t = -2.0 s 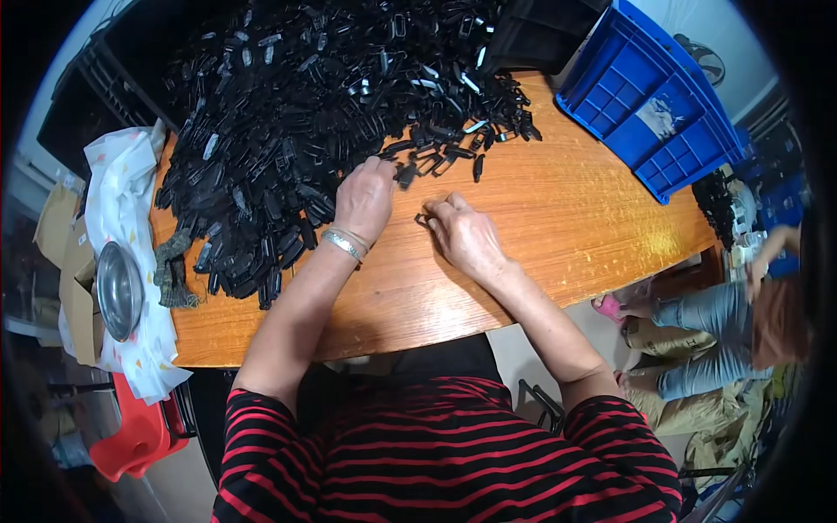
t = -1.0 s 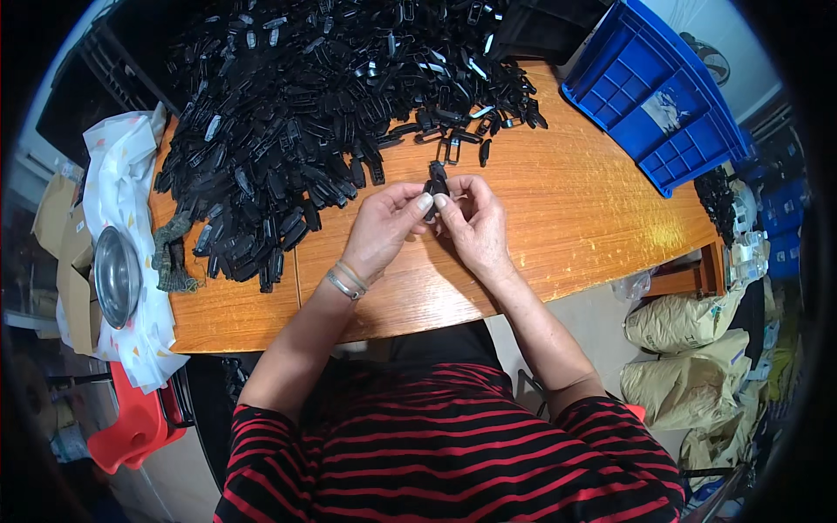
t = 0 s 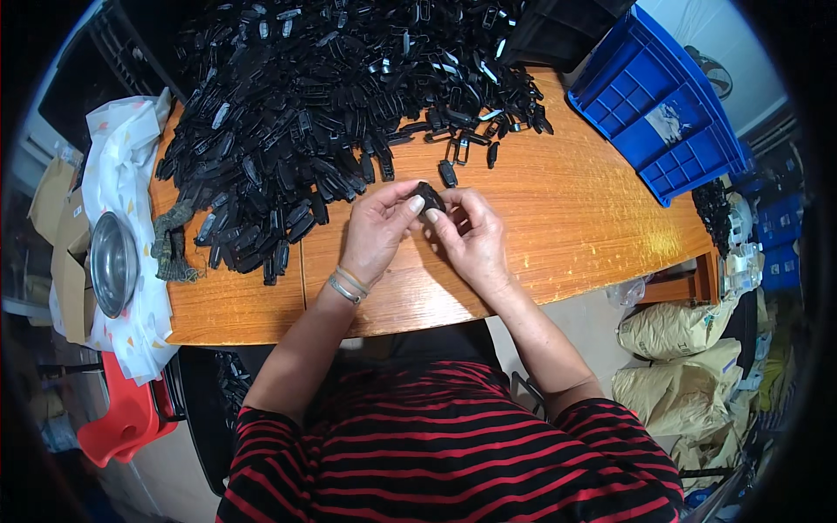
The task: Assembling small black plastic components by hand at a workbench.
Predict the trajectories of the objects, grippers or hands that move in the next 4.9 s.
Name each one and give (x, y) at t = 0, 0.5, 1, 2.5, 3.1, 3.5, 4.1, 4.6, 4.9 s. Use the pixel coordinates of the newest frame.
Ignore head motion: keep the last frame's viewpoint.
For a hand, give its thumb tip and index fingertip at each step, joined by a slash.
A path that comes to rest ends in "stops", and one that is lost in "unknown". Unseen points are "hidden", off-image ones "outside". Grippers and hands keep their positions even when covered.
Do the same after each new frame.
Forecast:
black plastic oblong insert: (447, 174) (447, 174) (447, 174) (436, 183) (442, 187) (435, 205) hidden hidden hidden
black plastic loop frame: (492, 154) (492, 154) (492, 154) (448, 185) (450, 189) (438, 208) hidden hidden hidden
black plastic loop frame: (462, 150) (462, 150) (462, 150) (462, 150) (462, 150) (462, 150) (469, 169) (475, 183) (484, 203)
black plastic loop frame: (450, 150) (450, 150) (450, 150) (450, 150) (450, 150) (450, 150) (446, 167) (444, 177) (443, 184)
left hand: (420, 201)/(424, 185) (425, 209)/(428, 208) (435, 178)/(434, 188) (435, 182)/(436, 172) (444, 188)/(448, 177) (436, 188)/(445, 203) (447, 156)/(453, 148) (440, 180)/(440, 174) (431, 181)/(439, 173)
right hand: (432, 213)/(441, 201) (418, 229)/(437, 207) (463, 190)/(471, 182) (450, 194)/(455, 179) (441, 207)/(458, 183) (418, 216)/(436, 197) (471, 149)/(464, 141) (480, 192)/(481, 180) (489, 203)/(490, 196)

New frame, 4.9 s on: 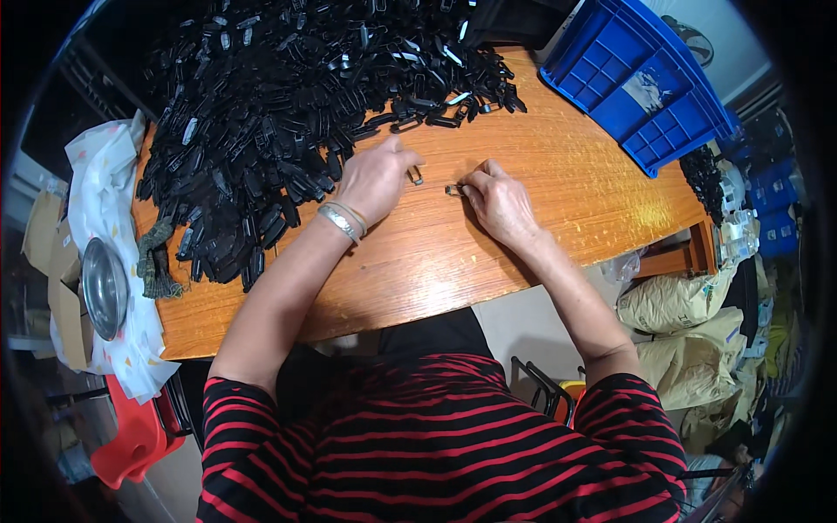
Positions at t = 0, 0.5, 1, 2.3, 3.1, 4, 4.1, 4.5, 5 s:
black plastic loop frame: (456, 190) (458, 195) (450, 193) (458, 163) (444, 171) (431, 185) (427, 187) (407, 224) (235, 364)
black plastic loop frame: (415, 174) (417, 186) (406, 199) stops
black plastic oblong insert: hidden hidden hidden (436, 171) (423, 169) (420, 178) (418, 180) (404, 219) (236, 358)
left hand: (402, 172)/(410, 163) (412, 189)/(407, 179) (399, 125)/(401, 108) (432, 179)/(431, 153) (432, 182)/(429, 167) (421, 189)/(425, 167) (422, 192)/(427, 170) (391, 192)/(417, 205) (221, 331)/(239, 339)
right hand: (464, 189)/(466, 182) (465, 202)/(468, 189) (453, 201)/(462, 191) (456, 171)/(464, 159) (446, 175)/(446, 171) (429, 197)/(435, 181) (428, 202)/(434, 182) (390, 238)/(405, 193) (348, 275)/(339, 245)

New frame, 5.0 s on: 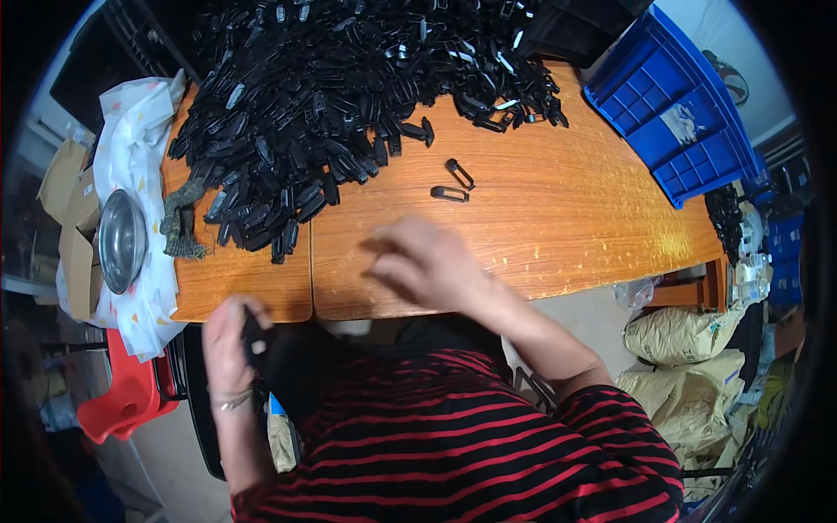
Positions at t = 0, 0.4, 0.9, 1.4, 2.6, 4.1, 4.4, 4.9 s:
black plastic loop frame: (450, 194) (450, 194) (450, 194) (450, 194) (450, 194) (450, 194) (445, 195) (409, 212)
black plastic loop frame: (459, 173) (454, 168) (463, 205) (442, 225) (405, 221) (372, 261) hidden hidden
black plastic oblong insert: hidden hidden hidden (376, 221) (386, 222) (370, 259) hidden hidden
black plastic oblong insert: hidden hidden hidden hidden hidden hidden (377, 238) (395, 239)
left hand: (240, 301)/(258, 311) (212, 300)/(211, 295) (372, 187)/(381, 163) (370, 216)/(377, 195) (385, 230)/(384, 210) (362, 227)/(383, 237) (375, 246)/(370, 230) (384, 248)/(381, 234)
right hand: (382, 260)/(378, 229) (455, 176)/(458, 157) (468, 209)/(475, 198) (457, 236)/(456, 219) (411, 230)/(418, 217) (392, 264)/(397, 232) (454, 203)/(453, 183) (415, 221)/(417, 198)

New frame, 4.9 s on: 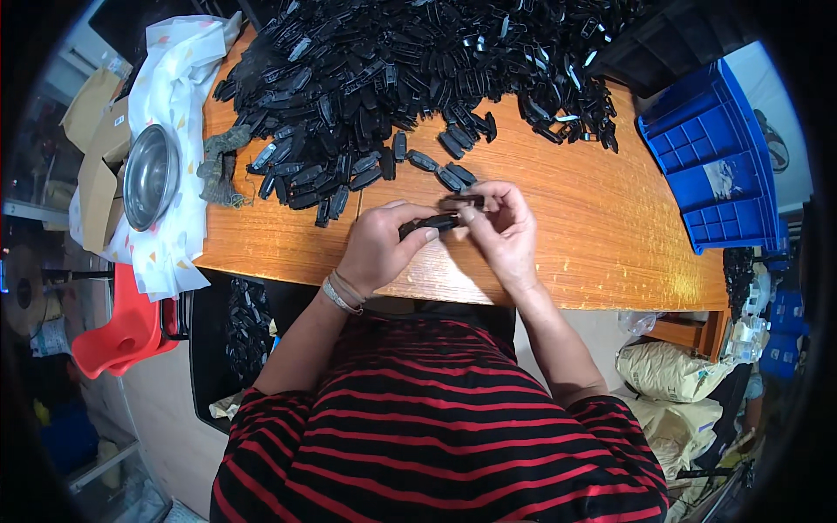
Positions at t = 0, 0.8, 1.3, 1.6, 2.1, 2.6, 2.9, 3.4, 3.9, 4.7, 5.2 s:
black plastic loop frame: (463, 201) (437, 206) (441, 206) (433, 213) (417, 238) hidden hidden hidden hidden hidden hidden
black plastic oblong insert: (441, 222) (423, 212) (419, 207) (423, 208) (414, 235) hidden hidden hidden hidden hidden hidden
black plastic loop frame: (490, 127) (490, 127) (490, 127) (490, 127) (490, 127) (490, 127) (487, 124) (485, 150) (478, 172) (477, 184) (490, 198)
black plastic oblong insert: (450, 180) (450, 180) (450, 180) (450, 180) (450, 180) (450, 180) (450, 180) (452, 188) (451, 182) (442, 188) (431, 177)
left hand: (429, 229)/(428, 214) (417, 213)/(422, 202) (415, 212)/(417, 192) (418, 217)/(421, 194) (408, 215)/(424, 230) (255, 282)/(253, 273) (422, 200)/(429, 188) (444, 195)/(443, 182) (452, 197)/(449, 168) (443, 194)/(442, 167) (435, 180)/(443, 173)
right hand: (465, 210)/(471, 189) (440, 219)/(443, 198) (443, 218)/(447, 202) (434, 227)/(437, 207) (399, 255)/(419, 218) (481, 172)/(485, 165) (486, 122)/(496, 122) (493, 157)/(505, 154) (486, 183)/(491, 167) (478, 200)/(483, 187) (478, 206)/(483, 198)

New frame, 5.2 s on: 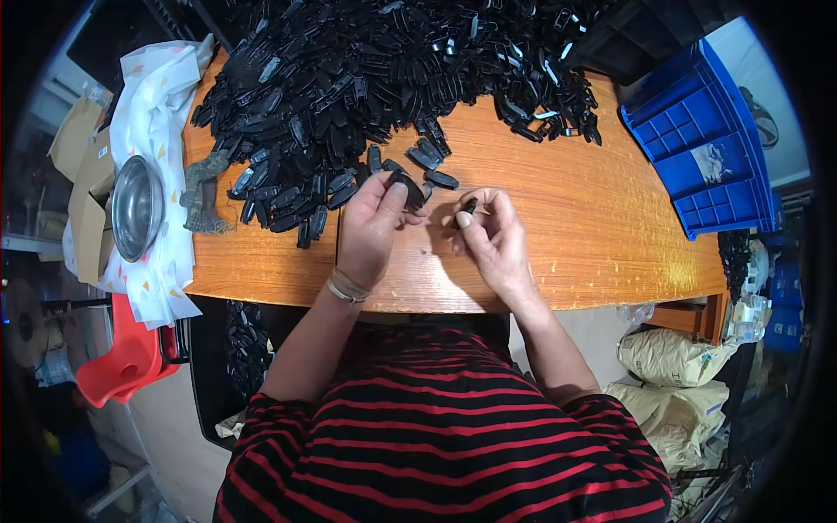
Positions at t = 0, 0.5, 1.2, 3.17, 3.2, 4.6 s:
black plastic loop frame: (467, 208) (438, 202) (428, 214) hidden hidden hidden
black plastic oblong insert: (407, 191) (430, 201) (424, 214) hidden hidden hidden
black plastic loop frame: hidden hidden hidden (499, 171) (495, 176) (447, 200)
left hand: (411, 193)/(420, 184) (428, 212)/(435, 184) (437, 232)/(439, 206) (421, 208)/(409, 196) (421, 209)/(409, 198) (430, 206)/(430, 183)
right hand: (458, 215)/(462, 206) (438, 216)/(442, 191) (435, 239)/(451, 211) (505, 170)/(509, 162) (505, 175)/(508, 167) (447, 215)/(451, 198)

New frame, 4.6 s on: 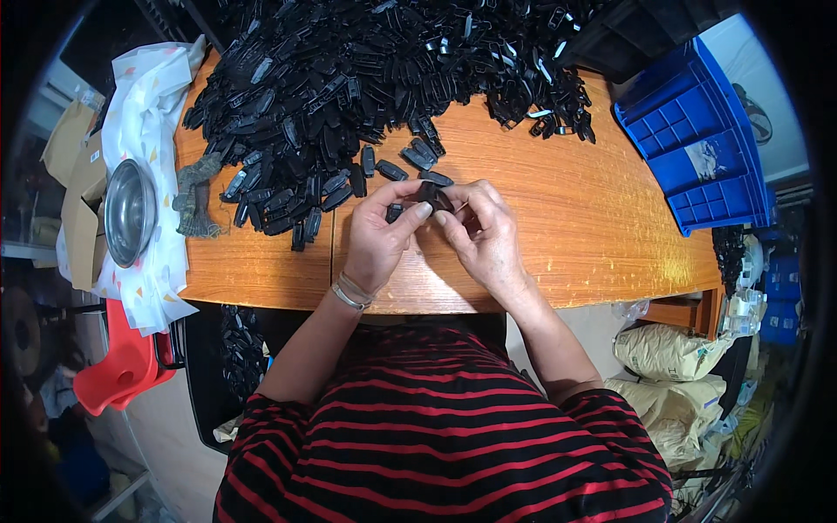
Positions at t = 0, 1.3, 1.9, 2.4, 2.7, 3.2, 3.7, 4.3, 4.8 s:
black plastic oblong insert: (391, 170) (391, 170) (399, 182) (422, 216) (423, 216) (428, 205) (427, 198) stops
black plastic loop frame: hidden hidden hidden (501, 169) (499, 158) (484, 160) (485, 161) (437, 197) (437, 198)
left hand: (425, 206)/(424, 183) (244, 291)/(241, 284) (380, 189)/(389, 173) (408, 222)/(415, 208) (411, 223)/(418, 207) (415, 212)/(422, 199) (422, 208)/(423, 192) (426, 205)/(438, 193) (423, 210)/(425, 187)
right hand: (442, 215)/(446, 198) (499, 145)/(506, 126) (505, 150)/(495, 135) (506, 163)/(505, 155) (504, 166)/(504, 159) (474, 167)/(494, 167) (489, 168)/(505, 165) (436, 205)/(440, 184) (435, 208)/(440, 190)

